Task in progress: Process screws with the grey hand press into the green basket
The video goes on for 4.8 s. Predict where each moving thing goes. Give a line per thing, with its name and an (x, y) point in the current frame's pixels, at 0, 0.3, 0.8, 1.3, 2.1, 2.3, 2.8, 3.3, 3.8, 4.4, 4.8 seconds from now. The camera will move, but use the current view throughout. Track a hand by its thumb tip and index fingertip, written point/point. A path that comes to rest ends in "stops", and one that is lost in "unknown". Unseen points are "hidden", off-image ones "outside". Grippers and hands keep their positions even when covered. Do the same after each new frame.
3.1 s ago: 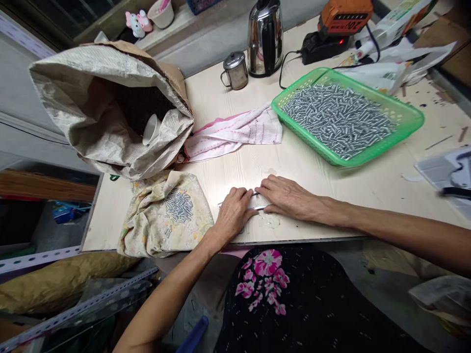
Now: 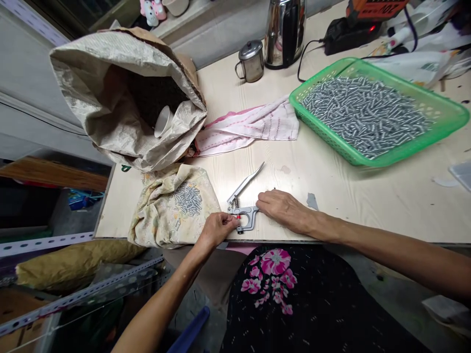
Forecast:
grey hand press: (249, 206) (249, 205) (248, 208) (249, 208) (249, 209) (255, 205) (260, 192) (245, 193) (243, 200) (249, 198) (249, 198)
left hand: (242, 220)/(236, 229) (241, 219)/(236, 227) (243, 225)/(239, 233) (248, 225)/(240, 234) (250, 219)/(245, 214) (262, 214)/(261, 190) (264, 194)/(263, 186) (274, 209)/(271, 188) (293, 228)/(282, 202) (177, 225)/(180, 225) (181, 221)/(183, 219)
right hand: (264, 204)/(266, 214) (264, 203)/(266, 213) (262, 208)/(266, 217) (260, 216)/(257, 203) (262, 212)/(259, 197) (267, 215)/(260, 195) (270, 186)/(272, 188) (267, 183)/(266, 176) (243, 186)/(244, 186) unknown

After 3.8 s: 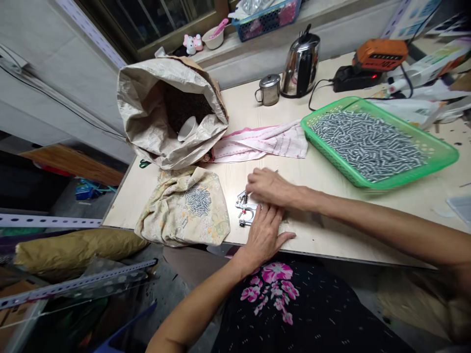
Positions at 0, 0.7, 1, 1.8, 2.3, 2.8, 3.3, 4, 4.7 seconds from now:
grey hand press: (249, 207) (255, 206) (255, 206) (252, 203) (253, 206) (251, 206) (251, 205) (261, 193) (246, 204)
left hand: (297, 237)/(288, 211) (184, 222)/(186, 223) (189, 218)/(192, 217) (246, 214)/(241, 218) (250, 216)/(242, 221) (249, 216)/(241, 223) (244, 214)/(241, 218) (263, 200)/(263, 197) (280, 258)/(276, 240)

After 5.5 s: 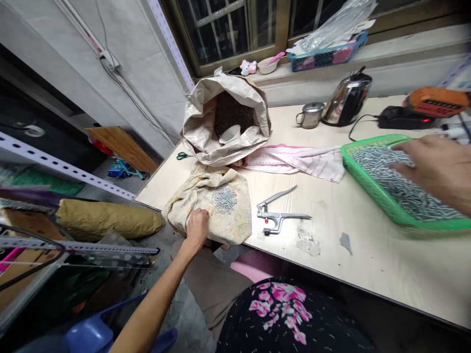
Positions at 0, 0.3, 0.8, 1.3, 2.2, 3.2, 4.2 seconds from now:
grey hand press: (276, 213) (276, 213) (278, 213) (279, 213) (278, 212) (276, 213) (288, 214)
left hand: (206, 217)/(209, 218) (249, 217)/(249, 217) (269, 223)/(266, 227) (273, 224)/(265, 230) (271, 224)/(266, 226) (273, 223)/(267, 229) (290, 222)/(292, 203)
right hand: (398, 168)/(389, 155) (297, 212)/(294, 210) (292, 214)/(291, 221) (292, 215)/(290, 221) (294, 213)/(291, 217) (290, 216)/(289, 218) (296, 225)/(296, 208)

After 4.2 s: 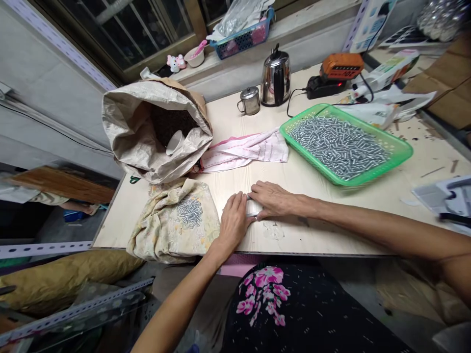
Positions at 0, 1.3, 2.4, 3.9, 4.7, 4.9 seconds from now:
grey hand press: (249, 209) (236, 225) (244, 221) stops
left hand: (252, 217)/(248, 198) (279, 242)/(271, 221) (205, 228)/(203, 228) (242, 233)/(235, 238) (238, 235)/(236, 239) (240, 237)/(235, 247)
right hand: (258, 217)/(255, 200) (239, 211)/(235, 211) (263, 215)/(264, 211) (261, 216)/(263, 224) stops

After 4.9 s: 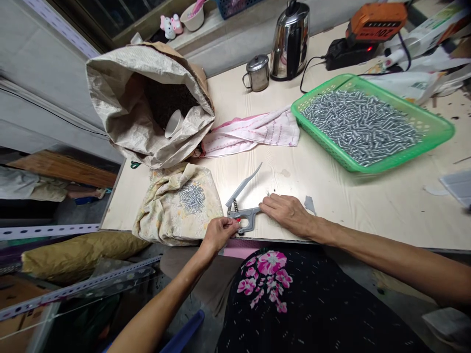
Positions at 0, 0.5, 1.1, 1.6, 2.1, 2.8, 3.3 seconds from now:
grey hand press: (246, 208) (248, 209) (249, 210) (262, 198) (258, 192) (235, 208) (231, 209)
left hand: (243, 224)/(237, 233) (246, 224)/(241, 232) (241, 222)/(237, 228) (259, 206)/(261, 188) (262, 193)/(260, 190) (279, 232)/(278, 214) (188, 216)/(192, 215)
right hand: (266, 206)/(265, 212) (264, 214)/(253, 187) (264, 209)/(262, 196) (269, 206)/(265, 193) (261, 192)/(264, 188) (238, 205)/(238, 205) (230, 183)/(224, 184)

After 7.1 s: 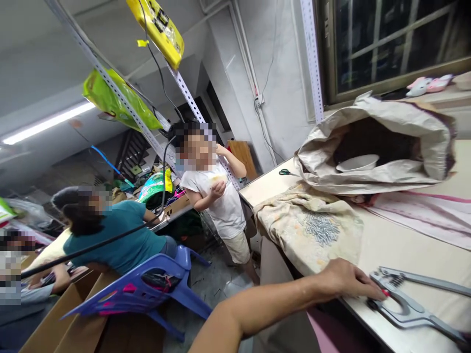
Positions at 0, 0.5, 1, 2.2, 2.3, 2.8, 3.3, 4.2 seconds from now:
grey hand press: hidden hidden hidden (420, 294) (421, 296) (408, 288) (412, 292) (414, 294)
small silver screw: hidden hidden hidden (384, 287) (384, 289) (373, 284) (377, 285) (379, 290)
left hand: (397, 305)/(386, 292) (393, 305)/(385, 293) (388, 292)/(383, 293) (392, 292)/(372, 292) (389, 290)/(373, 292) (382, 289)/(373, 294) (387, 295)/(371, 291) (384, 291)/(365, 289)

